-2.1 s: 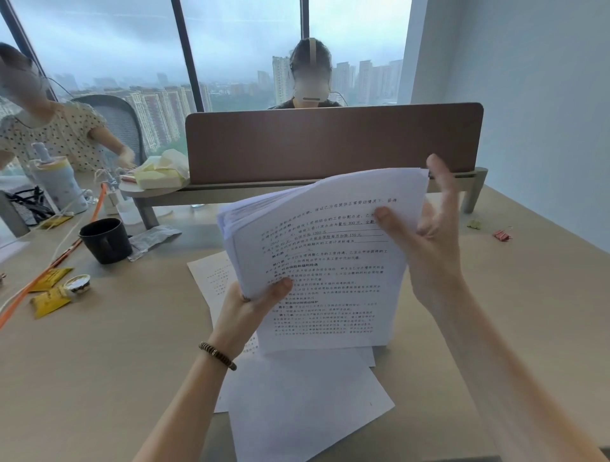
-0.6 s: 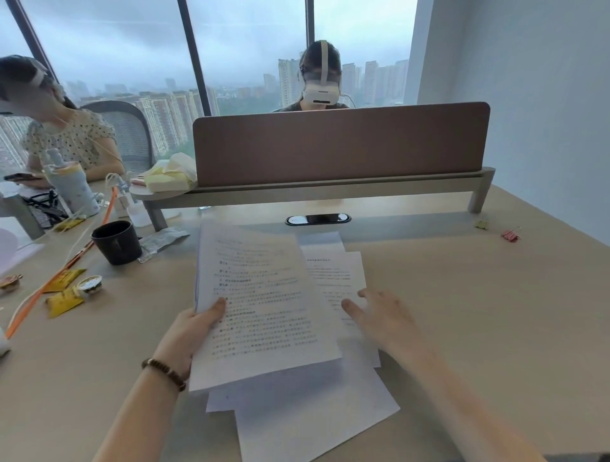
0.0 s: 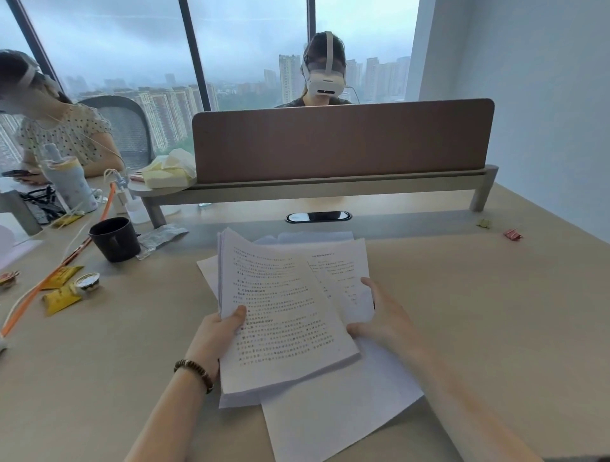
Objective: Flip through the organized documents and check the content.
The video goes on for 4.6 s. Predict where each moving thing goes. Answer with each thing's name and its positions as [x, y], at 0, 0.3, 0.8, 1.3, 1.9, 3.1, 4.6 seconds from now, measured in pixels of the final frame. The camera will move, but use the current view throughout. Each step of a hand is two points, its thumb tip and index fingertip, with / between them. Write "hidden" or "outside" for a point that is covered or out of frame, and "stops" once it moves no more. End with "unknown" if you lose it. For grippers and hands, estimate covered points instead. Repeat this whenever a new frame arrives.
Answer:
thick stack of printed documents: [278, 314] [257, 300] [252, 311] [257, 315] stops
bunch of loose white sheets: [334, 362] [344, 327] [337, 314] [331, 312] [332, 311] [324, 303] [322, 312]
left hand: [248, 310]/[255, 318] [225, 302]/[230, 307] [219, 312]/[224, 318] [223, 314]/[228, 320] [219, 310]/[225, 315] [222, 310]/[229, 315] [223, 312]/[230, 318]
right hand: [345, 332]/[361, 280] [372, 302]/[375, 303] [376, 286]/[380, 308] [360, 292]/[363, 289] [351, 301]/[363, 288] [335, 289]/[333, 282] [323, 307]/[327, 301]

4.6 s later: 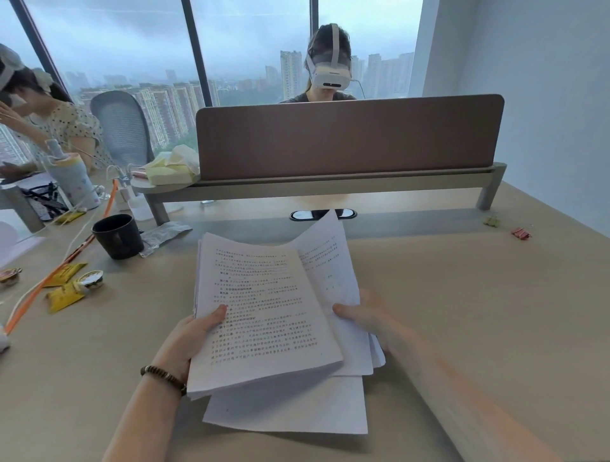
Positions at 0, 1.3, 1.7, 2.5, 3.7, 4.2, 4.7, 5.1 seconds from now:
thick stack of printed documents: [262, 314] [251, 321] [251, 323] [324, 301] [332, 233] [329, 246] [330, 245] [334, 251]
bunch of loose white sheets: [335, 314] [378, 258] [378, 258] [336, 297] [333, 208] [329, 217] [329, 218] [334, 227]
left hand: [228, 311]/[236, 317] [228, 315]/[231, 324] [235, 316]/[238, 326] [287, 296]/[293, 292] [295, 270]/[298, 267] [296, 259]/[298, 250] [300, 244]/[299, 232] [303, 251]/[306, 241]
right hand: [330, 307]/[333, 301] [410, 237]/[405, 231] [416, 232]/[406, 230] [372, 271]/[368, 270] [383, 244]/[375, 232] [381, 232]/[381, 228] [372, 223]/[403, 180] [376, 236]/[406, 193]

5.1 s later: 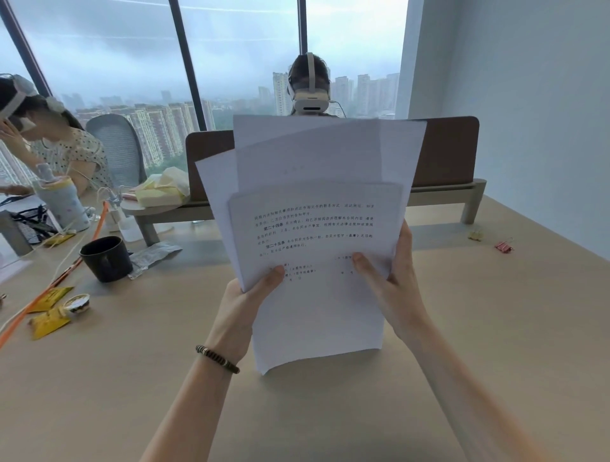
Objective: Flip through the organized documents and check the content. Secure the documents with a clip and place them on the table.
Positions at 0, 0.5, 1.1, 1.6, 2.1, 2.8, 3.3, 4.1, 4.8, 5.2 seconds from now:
thick stack of printed documents: [316, 271] [317, 272] [318, 270] [318, 270] [308, 261] [320, 309] [326, 309] [318, 282] [311, 287] [308, 280]
left hand: [286, 272]/[289, 262] [293, 307]/[294, 294] [286, 288]/[288, 272] [295, 304]/[294, 295] [290, 301]/[291, 296] [286, 317]/[294, 324] [256, 288]/[291, 303] [272, 306]/[277, 300] [263, 312]/[269, 301] [261, 309]/[264, 301]
right hand: [357, 256]/[385, 214] [354, 285]/[368, 257] [360, 245]/[399, 196] [359, 269]/[363, 262] [360, 278]/[361, 284] [358, 295]/[348, 295] [360, 304]/[351, 306] [408, 270]/[397, 263] [376, 295]/[374, 286] [369, 304]/[368, 291]

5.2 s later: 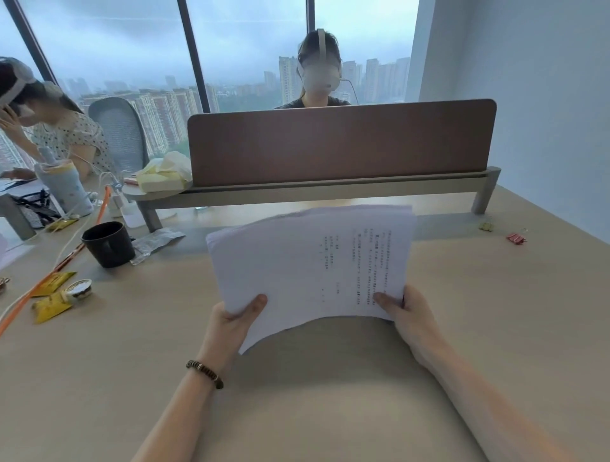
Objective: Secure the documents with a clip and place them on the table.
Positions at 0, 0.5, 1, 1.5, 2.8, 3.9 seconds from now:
thick stack of printed documents: [313, 269] [314, 270] [339, 263] [353, 272] [366, 253] [419, 314]
left hand: [264, 297]/[266, 290] [266, 298]/[267, 299] [308, 289]/[312, 283] [251, 251]/[283, 257] [328, 269]/[329, 268] [389, 296]/[389, 302]
right hand: [375, 294]/[374, 281] [376, 296]/[377, 290] [389, 264]/[383, 262] [392, 258]/[391, 255] [392, 257]/[392, 257] [479, 269]/[464, 266]

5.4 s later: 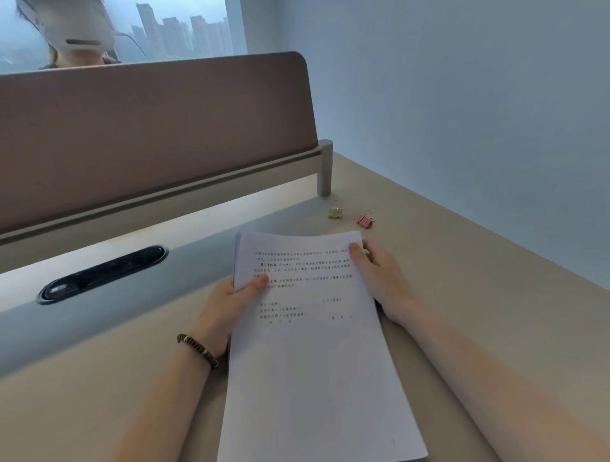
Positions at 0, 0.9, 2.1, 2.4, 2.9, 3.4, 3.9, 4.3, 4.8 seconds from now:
thick stack of printed documents: [310, 333] [307, 317] [302, 308] [301, 307] [301, 308] [301, 310] stops
pink binder clip: [365, 222] [349, 212] [268, 240] [266, 237] [269, 231] [264, 241] [266, 245] stops
left hand: [267, 279]/[273, 286] [268, 278]/[276, 285] [259, 270]/[274, 284] [259, 269]/[275, 285] [259, 269]/[275, 285] [260, 269]/[275, 285] [268, 285]/[273, 282] [265, 285]/[272, 281] [271, 290]/[274, 281]
right hand: [353, 244]/[344, 251] [350, 198]/[345, 210] [259, 223]/[275, 235] [261, 220]/[267, 234] [265, 218]/[267, 227] [254, 224]/[268, 239] [263, 231]/[267, 244] [330, 207]/[329, 208] [327, 209]/[334, 211]

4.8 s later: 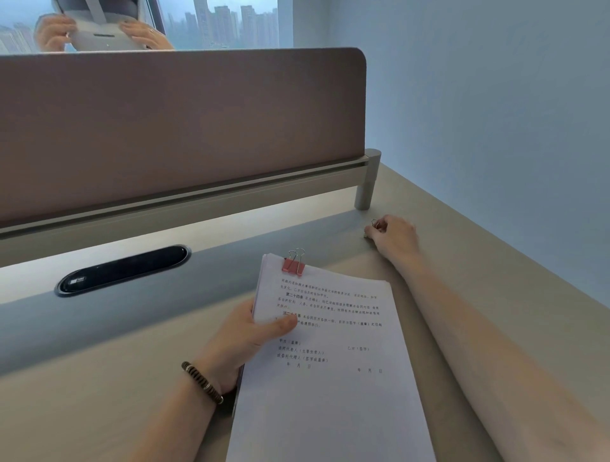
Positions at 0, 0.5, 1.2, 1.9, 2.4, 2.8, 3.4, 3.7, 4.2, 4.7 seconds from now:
thick stack of printed documents: [326, 355] [320, 357] [321, 367] [322, 369] [322, 369] [321, 369] [316, 370] [314, 363] [334, 359] [394, 337]
pink binder clip: [293, 267] [288, 263] [301, 270] [297, 270] [301, 271] [298, 269] [293, 268] [285, 260] [278, 250] [321, 246]
yellow binder clip: [371, 231] [358, 251] [363, 284] [347, 280] [340, 274] [346, 283] [366, 290] [362, 274] [359, 253] [398, 238]
left hand: [297, 322]/[300, 309] [288, 322]/[297, 311] [296, 330]/[299, 312] [296, 329]/[301, 313] [294, 331]/[303, 315] [292, 330]/[301, 314] [287, 327]/[295, 311] [283, 319]/[296, 306] [287, 303]/[298, 293] [321, 299]/[329, 301]
right hand: [365, 227]/[373, 229] [356, 243]/[361, 247] [353, 269]/[360, 278] [346, 265]/[349, 276] [337, 259]/[337, 266] [337, 266]/[341, 278] [356, 269]/[368, 285] [363, 266]/[360, 253] [385, 299]/[371, 302] [426, 268]/[417, 282]

